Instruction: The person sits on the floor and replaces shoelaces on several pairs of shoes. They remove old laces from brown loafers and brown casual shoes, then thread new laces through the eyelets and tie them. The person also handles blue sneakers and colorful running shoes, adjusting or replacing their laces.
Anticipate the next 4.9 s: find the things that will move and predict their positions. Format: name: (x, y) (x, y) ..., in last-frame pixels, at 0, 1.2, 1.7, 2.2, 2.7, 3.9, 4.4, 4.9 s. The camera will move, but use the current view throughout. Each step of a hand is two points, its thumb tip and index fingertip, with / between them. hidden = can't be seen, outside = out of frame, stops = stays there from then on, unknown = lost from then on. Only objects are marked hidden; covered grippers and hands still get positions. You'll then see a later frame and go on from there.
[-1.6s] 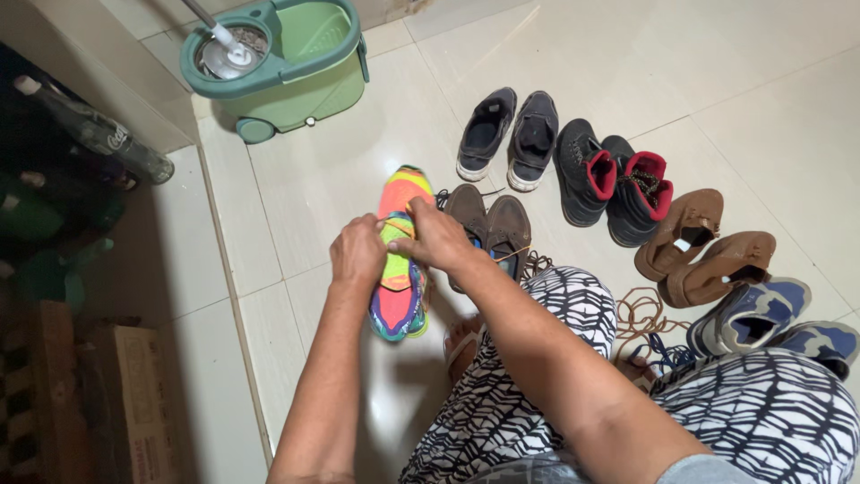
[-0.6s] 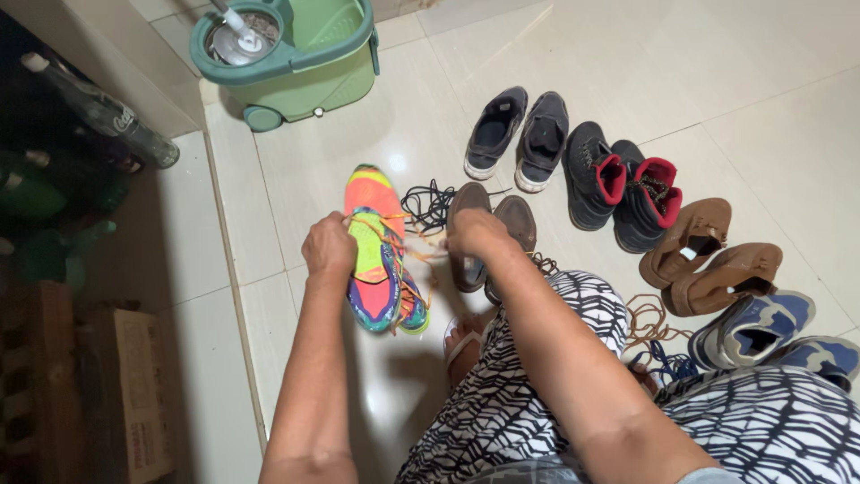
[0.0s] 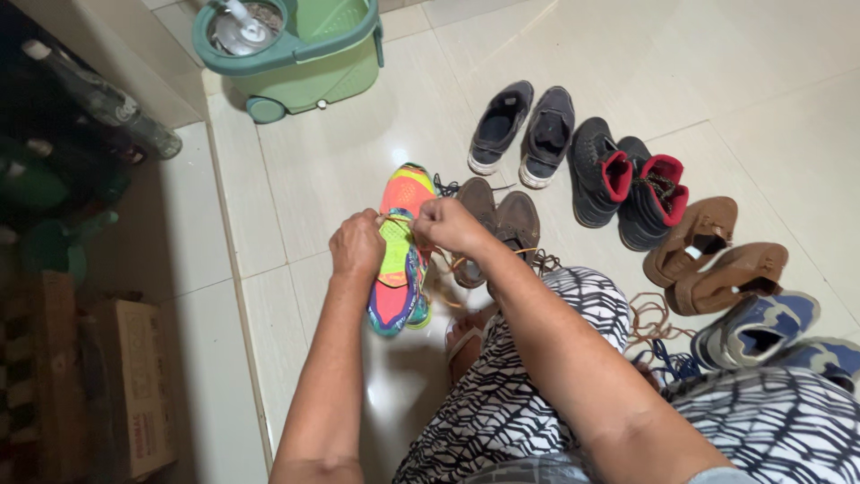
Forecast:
neon multicolored running shoe: (399, 250) (398, 241) (405, 249) (417, 228) (400, 235) (395, 263) (413, 262) (371, 286)
orange shoelace: (433, 253) (427, 260) (433, 270) (435, 262) (421, 236) (412, 233) (422, 256) (497, 192)
left hand: (380, 215)/(376, 222) (376, 213)/(380, 211) (384, 231)/(377, 230) (414, 245)/(414, 234) (404, 234)/(401, 231) (382, 246)/(388, 243) (409, 263)/(410, 247) (367, 283)/(365, 265)
right hand: (412, 225)/(423, 236) (420, 226)/(426, 216) (410, 238)/(416, 242) (413, 215)/(418, 217) (406, 238)/(422, 249) (417, 214)/(424, 203) (436, 220)/(437, 213) (515, 153)/(500, 161)

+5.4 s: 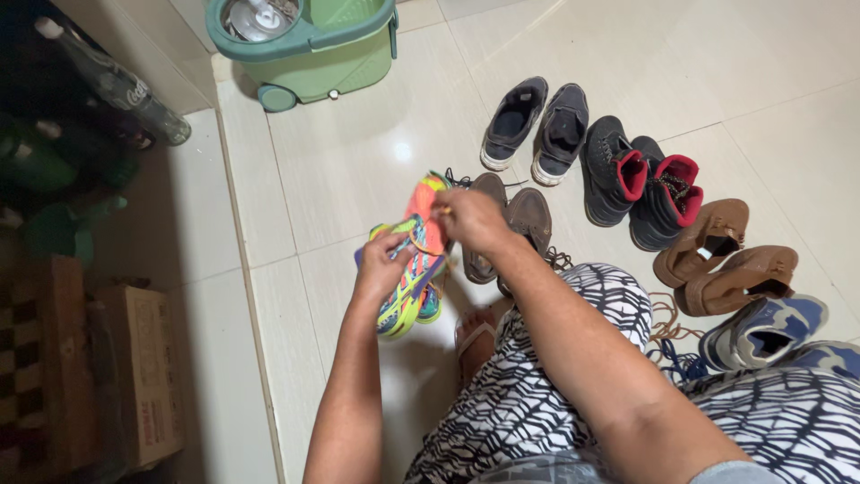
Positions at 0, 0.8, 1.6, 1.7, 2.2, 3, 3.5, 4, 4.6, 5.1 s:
neon multicolored running shoe: (413, 259) (410, 261) (400, 294) (408, 275) (408, 249) (461, 275) (403, 234) (411, 238) stops
neon multicolored running shoe: (414, 292) (414, 292) (414, 292) (412, 287) (405, 274) (400, 264) (365, 270) stops
orange shoelace: (435, 234) (454, 208) (440, 233) (433, 241) (487, 258) (526, 269) (476, 255) (399, 239) (398, 251) (430, 269)
left hand: (412, 248)/(410, 235) (407, 248)/(403, 239) (391, 280)/(390, 275) (402, 264)/(402, 259) (412, 230)/(413, 225) (423, 299)/(421, 295) (384, 302)/(385, 305) (409, 281)/(401, 266) (370, 265)/(375, 262) (420, 230)/(422, 232)
right hand: (438, 216)/(438, 208) (444, 196)/(447, 180) (429, 224)/(446, 227) (424, 263)/(448, 245) (436, 260)/(452, 244) (473, 279)/(480, 270) (431, 264)/(432, 257) (387, 240)/(395, 247) (408, 245)/(411, 239) (446, 216)/(448, 208)

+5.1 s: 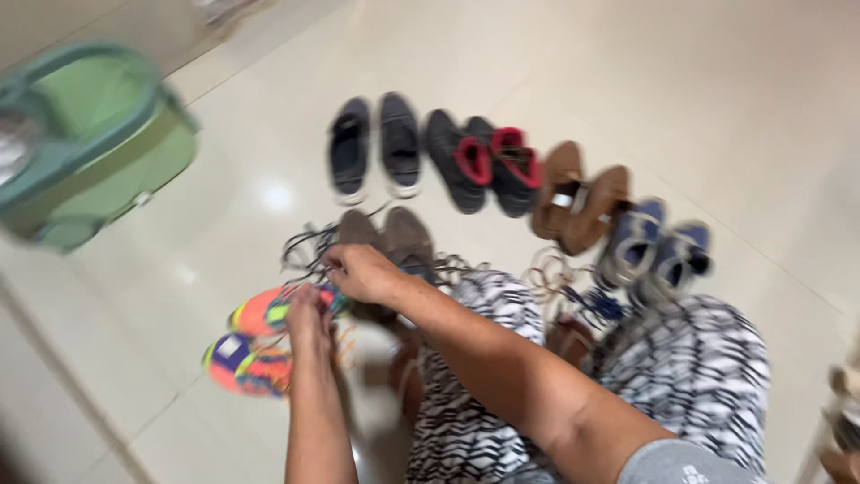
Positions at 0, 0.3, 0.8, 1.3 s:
left hand: (312, 287)/(315, 289) (545, 179)/(548, 164) outside outside/(830, 350)
right hand: (331, 274)/(329, 263) (595, 205)/(594, 193) outside (847, 425)/(838, 413)

